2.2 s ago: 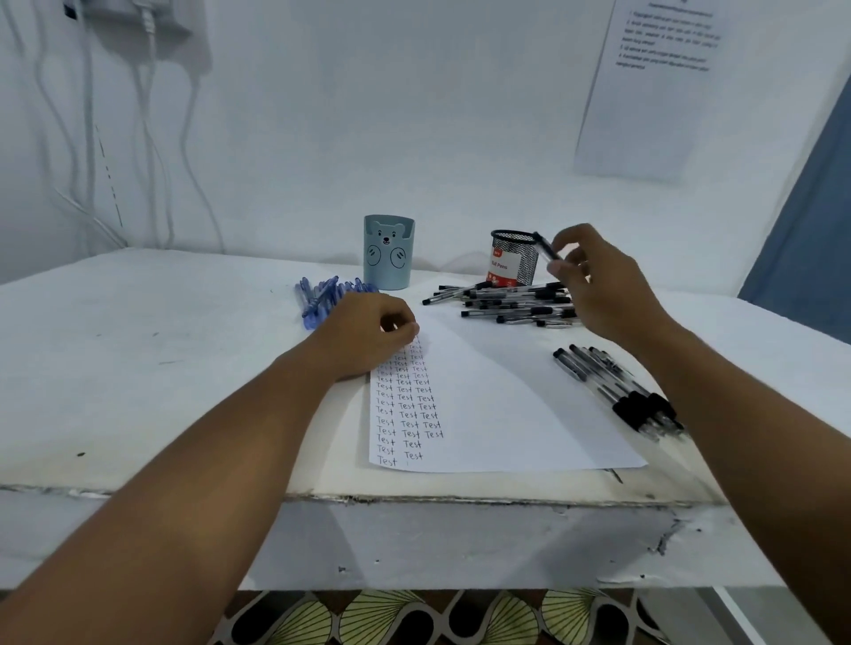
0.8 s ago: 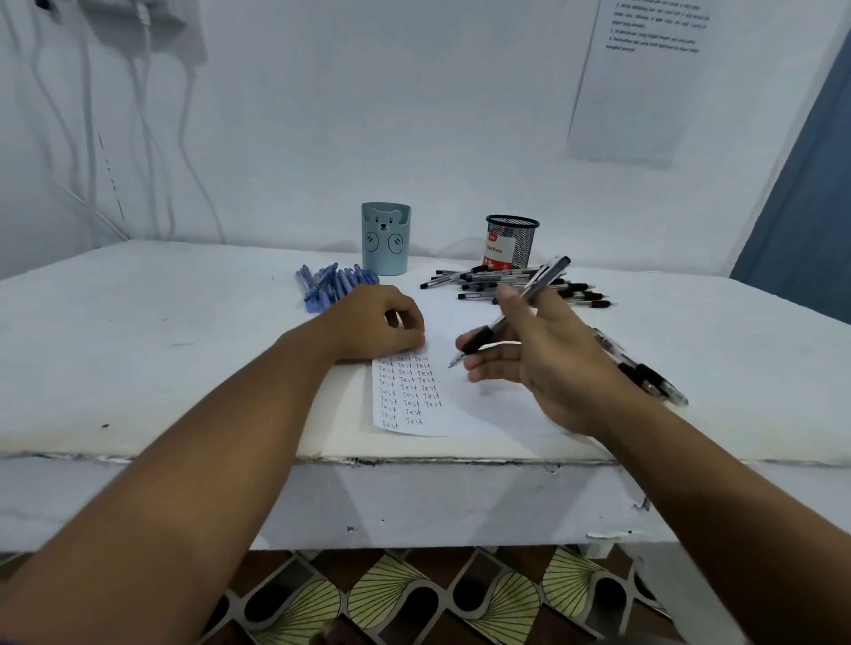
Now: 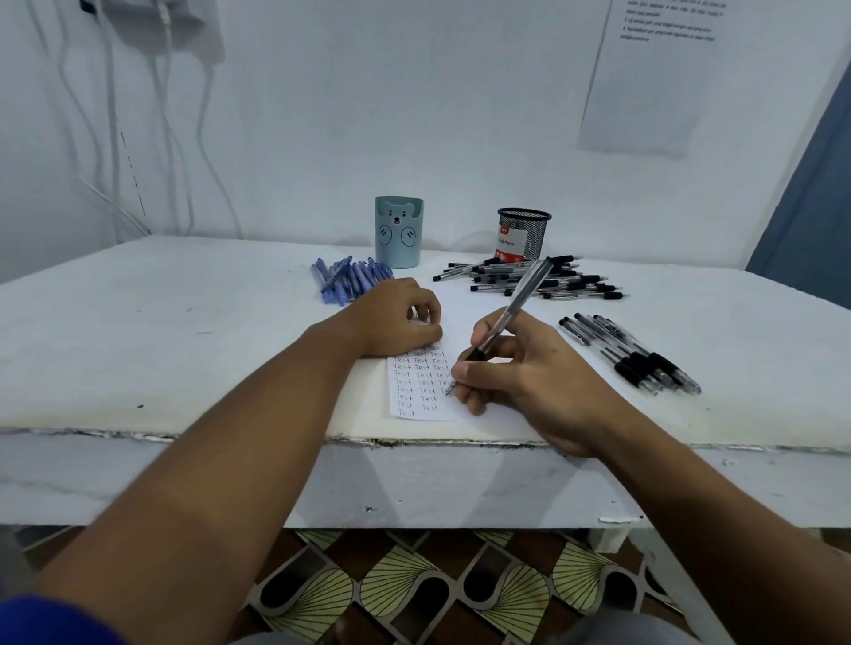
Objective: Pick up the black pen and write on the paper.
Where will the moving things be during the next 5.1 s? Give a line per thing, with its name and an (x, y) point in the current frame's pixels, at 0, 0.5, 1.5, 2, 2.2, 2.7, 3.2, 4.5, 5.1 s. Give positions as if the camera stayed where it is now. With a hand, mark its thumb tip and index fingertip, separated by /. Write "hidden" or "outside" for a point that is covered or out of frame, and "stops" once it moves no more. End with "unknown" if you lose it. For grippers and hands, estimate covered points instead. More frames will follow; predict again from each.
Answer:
clear pen with black grip: (503, 323) (499, 327) (507, 321) (512, 324) (511, 321) (509, 321) (530, 283) (633, 331) hidden
left hand: (439, 331)/(439, 326) (439, 331)/(439, 325) (437, 330)/(439, 325) (437, 329)/(438, 325) (436, 327)/(437, 324) (435, 324)/(435, 324) (423, 308)/(423, 316) stops
right hand: (458, 374)/(475, 346) (458, 375)/(475, 350) (464, 372)/(482, 346) (469, 373)/(486, 346) (465, 368)/(485, 345) (466, 370)/(481, 346) (529, 255)/(505, 295) (584, 323)/(619, 318) (577, 332)/(612, 320)

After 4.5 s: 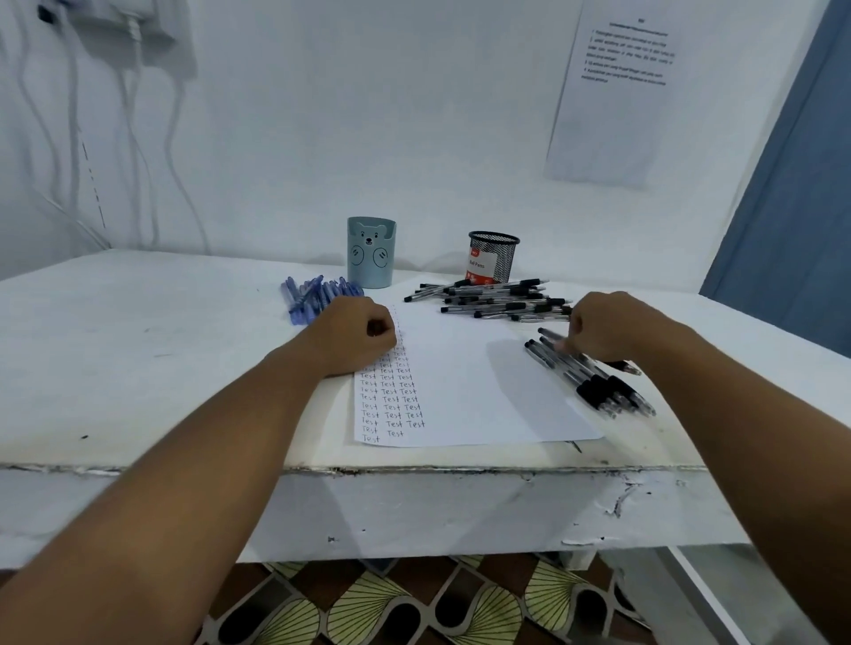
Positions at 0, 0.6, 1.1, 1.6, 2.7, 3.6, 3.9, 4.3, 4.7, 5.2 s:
clear pen with black grip: hidden hidden hidden hidden (541, 289) (515, 320) (486, 320) (465, 349) stops
left hand: (392, 330)/(391, 337) (389, 331)/(389, 338) (350, 306)/(364, 310) (361, 320)/(376, 320) (370, 327)/(384, 326) (379, 333)/(388, 336) (379, 335)/(387, 337) (414, 359)/(408, 347) stops
right hand: (549, 345)/(581, 340) (542, 355)/(575, 343) (533, 351)/(563, 341) (551, 318)/(528, 319) (556, 286)/(540, 280) (506, 289)/(520, 272) (493, 277)/(485, 301) (428, 372)/(441, 360) (425, 402)/(440, 376) (421, 398)/(440, 377)

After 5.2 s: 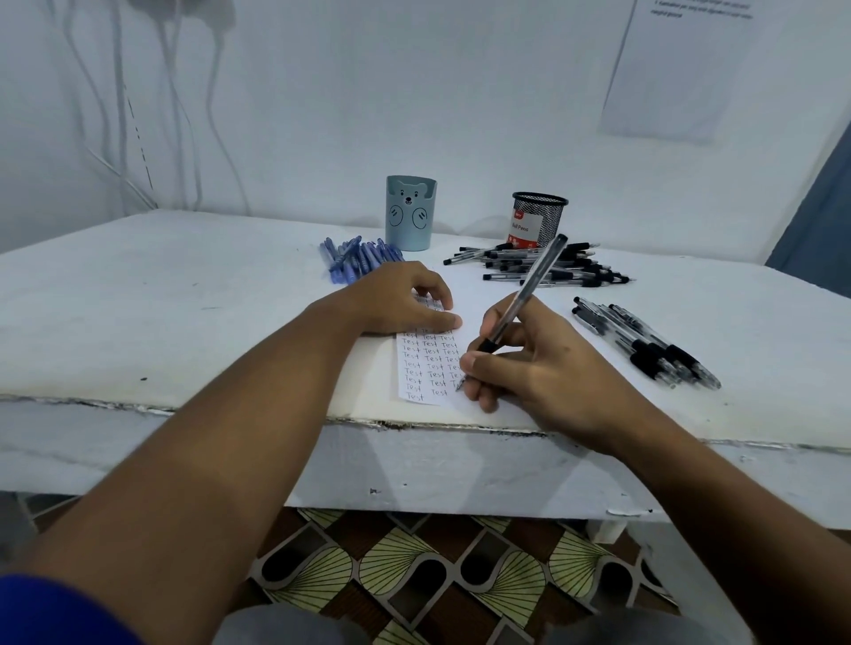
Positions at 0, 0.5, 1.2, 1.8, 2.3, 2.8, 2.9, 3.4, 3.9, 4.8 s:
clear pen with black grip: (513, 310) (521, 310) (517, 310) (521, 310) (541, 303) (532, 283) (531, 285) (548, 272) (651, 336) hidden
left hand: (460, 320)/(453, 306) (461, 320)/(452, 308) (461, 320)/(452, 307) (462, 320)/(453, 306) (445, 307)/(442, 306) (400, 291)/(420, 291) (404, 293)/(421, 292) (407, 292)/(423, 295) (410, 292)/(425, 295) (415, 280)/(425, 287)
right hand: (467, 357)/(487, 336) (476, 355)/(495, 331) (474, 361)/(492, 337) (476, 359)/(494, 337) (494, 327)/(518, 319) (524, 257)/(518, 271) (523, 260)/(518, 275) (537, 252)/(529, 271) (603, 323)/(644, 323) (569, 272)/(556, 263)

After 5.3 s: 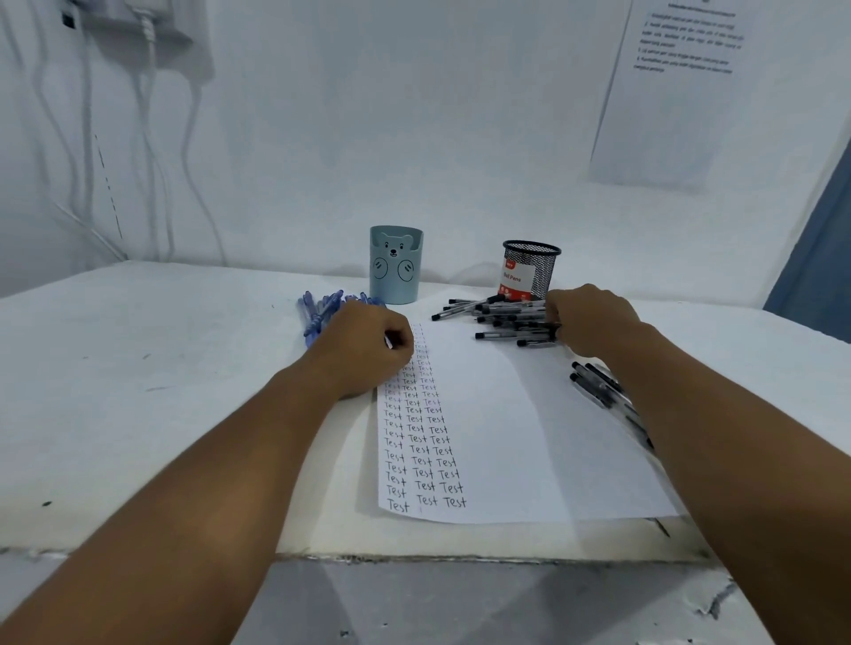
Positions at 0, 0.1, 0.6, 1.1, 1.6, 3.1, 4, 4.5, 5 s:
clear pen with black grip: hidden (551, 313) (560, 294) (571, 326) (569, 344) (524, 414) (528, 414) (530, 411) (536, 411)
left hand: (399, 345)/(409, 354) (399, 344)/(410, 351) (400, 348)/(408, 357) (405, 367)/(419, 371) (409, 371)/(419, 373) (456, 402)/(452, 380) stops
right hand: (570, 325)/(560, 314) (569, 324)/(550, 312) (563, 286)/(556, 276) (586, 289)/(586, 254) (561, 314)/(574, 279) (469, 482)/(493, 436) (475, 475)/(497, 429) (477, 476)/(502, 430) (484, 473)/(507, 429)

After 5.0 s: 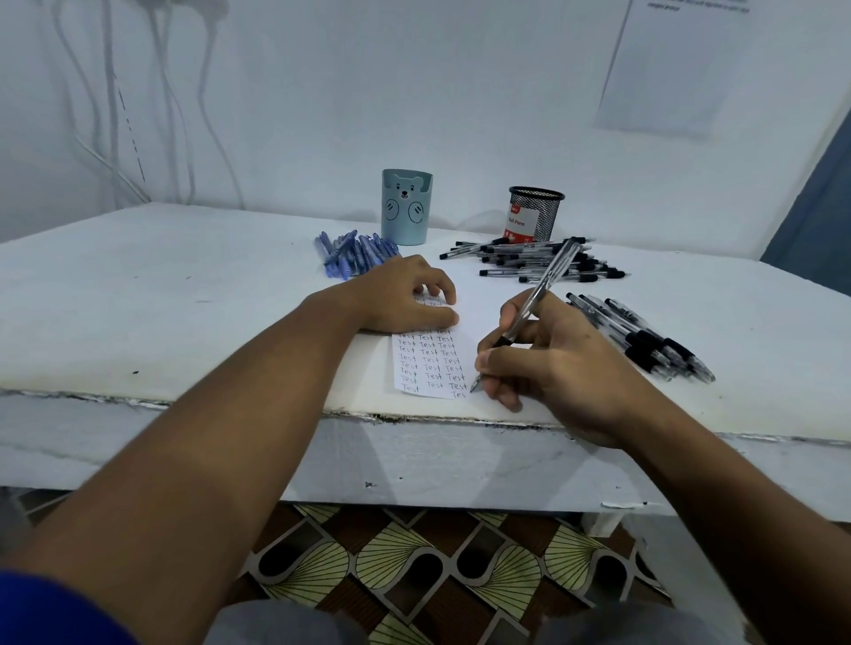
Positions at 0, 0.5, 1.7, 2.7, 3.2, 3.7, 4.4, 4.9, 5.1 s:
clear pen with black grip: (528, 313) (525, 314) (546, 285) (645, 331) hidden hidden hidden hidden hidden
clear pen with black grip: hidden hidden hidden hidden hidden (545, 279) (540, 238) (543, 252) (549, 257)
left hand: (459, 319)/(458, 303) (457, 317)/(459, 301) (427, 287)/(431, 290) (425, 289)/(430, 294) (425, 288)/(428, 292) (427, 288)/(430, 292) (452, 307)/(459, 303) (430, 296)/(442, 297) (430, 295)/(441, 296)
right hand: (483, 364)/(503, 327) (480, 366)/(499, 329) (551, 239)/(527, 287) (605, 306)/(619, 300) (597, 287)/(600, 283) (556, 271)/(540, 270) (542, 239)/(538, 233) (556, 219)/(549, 210) (557, 220)/(552, 196)

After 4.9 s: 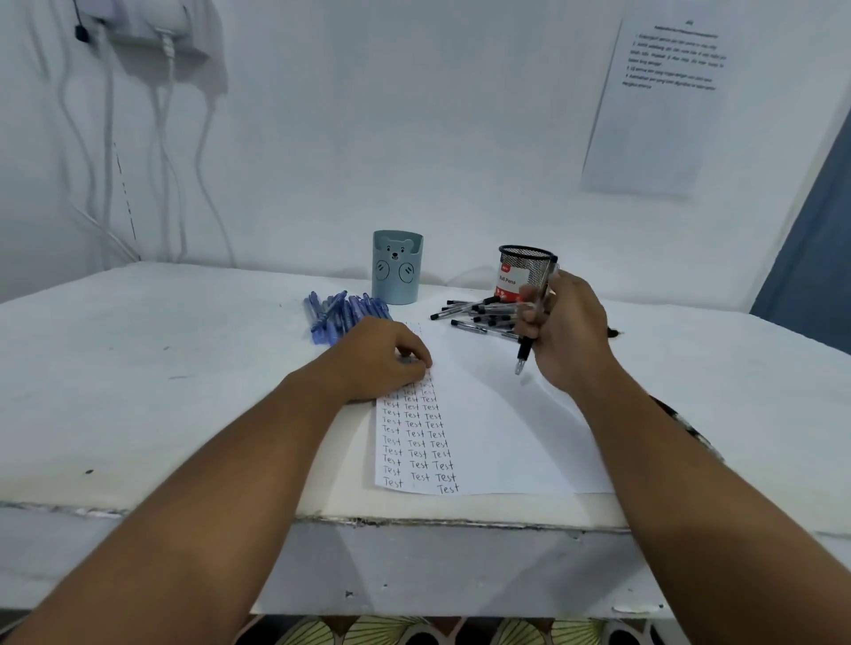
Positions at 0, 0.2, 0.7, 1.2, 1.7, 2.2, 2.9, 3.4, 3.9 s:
clear pen with black grip: (535, 317) (541, 321) (544, 329) (504, 286) (488, 287) (463, 279) (460, 282) stops
left hand: (420, 363)/(432, 364) (420, 362)/(430, 363) (418, 362)/(430, 364) (408, 353)/(419, 353) (400, 348)/(400, 360) (408, 344)/(402, 353) (395, 337)/(398, 355) stops
right hand: (546, 285)/(538, 275) (547, 286)/(541, 261) (540, 295)/(546, 272) (513, 263)/(501, 279) (468, 298)/(480, 290) (431, 301)/(451, 283) (433, 308)/(448, 292) stops

